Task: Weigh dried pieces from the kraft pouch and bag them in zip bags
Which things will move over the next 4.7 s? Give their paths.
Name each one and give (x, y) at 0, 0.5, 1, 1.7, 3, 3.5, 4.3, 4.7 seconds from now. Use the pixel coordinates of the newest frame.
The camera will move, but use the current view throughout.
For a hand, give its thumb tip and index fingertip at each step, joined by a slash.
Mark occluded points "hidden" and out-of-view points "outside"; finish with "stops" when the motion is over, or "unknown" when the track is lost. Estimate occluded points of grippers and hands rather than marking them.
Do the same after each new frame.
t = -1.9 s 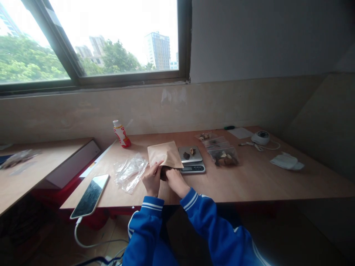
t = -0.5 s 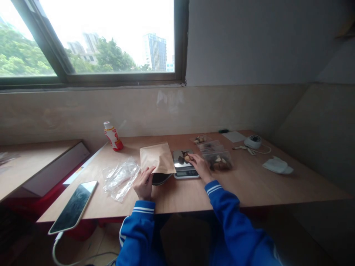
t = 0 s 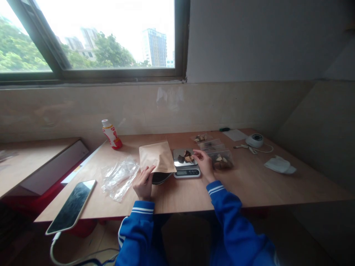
long tan dried slice: hidden hidden hidden hidden hidden hidden (156, 178) (185, 168)
right hand: (193, 155)/(193, 152) (177, 153)/(174, 150) (191, 159)/(188, 155) (193, 158)/(192, 156) (151, 178)/(147, 174) unknown

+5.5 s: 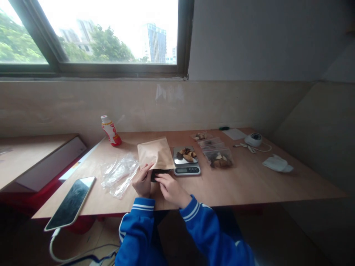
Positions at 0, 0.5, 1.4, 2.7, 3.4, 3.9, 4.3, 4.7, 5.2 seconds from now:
left hand: (149, 169)/(152, 164) (149, 169)/(152, 164) (151, 169)/(153, 164) (147, 168)/(149, 162) (144, 169)/(142, 161) (143, 167)/(145, 162) (143, 169)/(146, 164) (141, 168)/(142, 165) (142, 168)/(143, 165)
right hand: (161, 184)/(152, 181) (153, 178)/(151, 176) (183, 159)/(180, 158) (204, 169)/(198, 169) (204, 170)/(197, 171) (153, 175)/(146, 171) unknown

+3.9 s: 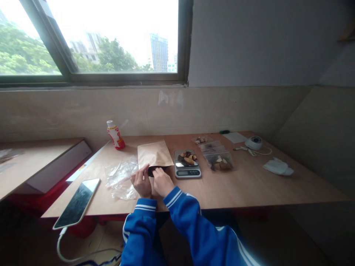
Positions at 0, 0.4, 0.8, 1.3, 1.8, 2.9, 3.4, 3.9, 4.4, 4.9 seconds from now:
dark flat dried slice: hidden hidden hidden hidden hidden hidden (197, 160) (215, 172) stops
left hand: (146, 169)/(148, 165) (146, 171)/(148, 167) (144, 170)/(145, 168) (145, 170)/(146, 168) (145, 170)/(144, 168) (144, 167)/(144, 165) (144, 167)/(143, 165) (144, 168)/(143, 165) (144, 169)/(143, 165) (139, 188)/(135, 185)

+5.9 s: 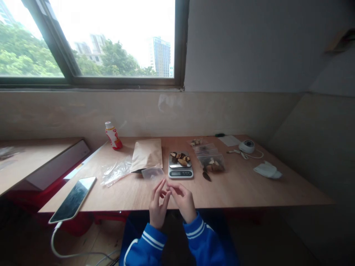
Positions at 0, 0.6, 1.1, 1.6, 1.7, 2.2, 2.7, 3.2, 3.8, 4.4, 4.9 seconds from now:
clear zip bag: (155, 178) (158, 165) (155, 165) (156, 166) (157, 166) (157, 168) stops
long tan dried slice: (183, 162) (183, 162) (182, 162) (183, 151) (176, 149) hidden hidden hidden hidden hidden hidden
dark round dried piece: (174, 160) (174, 160) (174, 160) (174, 160) (174, 160) (174, 160) (174, 160) (174, 160) (174, 160) (181, 155) hidden
small tan dried slice: (187, 159) (187, 159) hidden hidden hidden hidden (180, 158) (178, 147) hidden hidden hidden
left hand: (167, 193)/(164, 182) (151, 169)/(150, 168) (151, 172)/(148, 171) stops
right hand: (170, 187)/(167, 186) (197, 164)/(194, 160) (182, 165)/(181, 159) (182, 156)/(183, 150) (177, 155)/(176, 148) (179, 150)/(177, 148) (180, 159)/(177, 157) (179, 150)/(179, 148) (171, 161)/(171, 152) (177, 154)/(178, 151) (162, 161)/(160, 156)

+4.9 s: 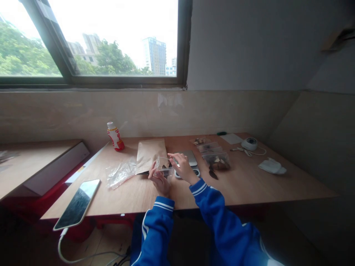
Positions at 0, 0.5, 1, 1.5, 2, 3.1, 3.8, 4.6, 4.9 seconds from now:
clear zip bag: (165, 168) (164, 169) (171, 165) (178, 174) (185, 175) (187, 177) stops
right hand: (170, 160)/(167, 155) (165, 178)/(171, 159) (182, 160)/(175, 159) (192, 165)/(187, 166) (200, 169)/(194, 168) (203, 168)/(199, 167) stops

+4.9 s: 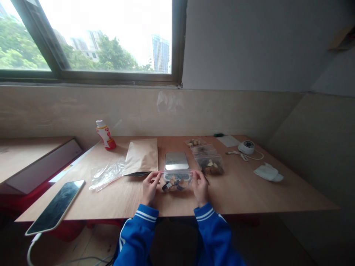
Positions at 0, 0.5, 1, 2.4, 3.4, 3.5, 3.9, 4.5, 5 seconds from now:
left hand: (161, 174)/(163, 173) (161, 174)/(163, 174) (164, 175)/(165, 174) (163, 175)/(163, 175) (166, 176)/(164, 178) stops
right hand: (195, 173)/(191, 173) (194, 173)/(192, 174) (190, 173)/(189, 171) (189, 174)/(188, 174) (190, 174)/(188, 174) (190, 174)/(188, 174) (188, 175)/(187, 170) (186, 176)/(185, 177) (185, 177)/(183, 175)

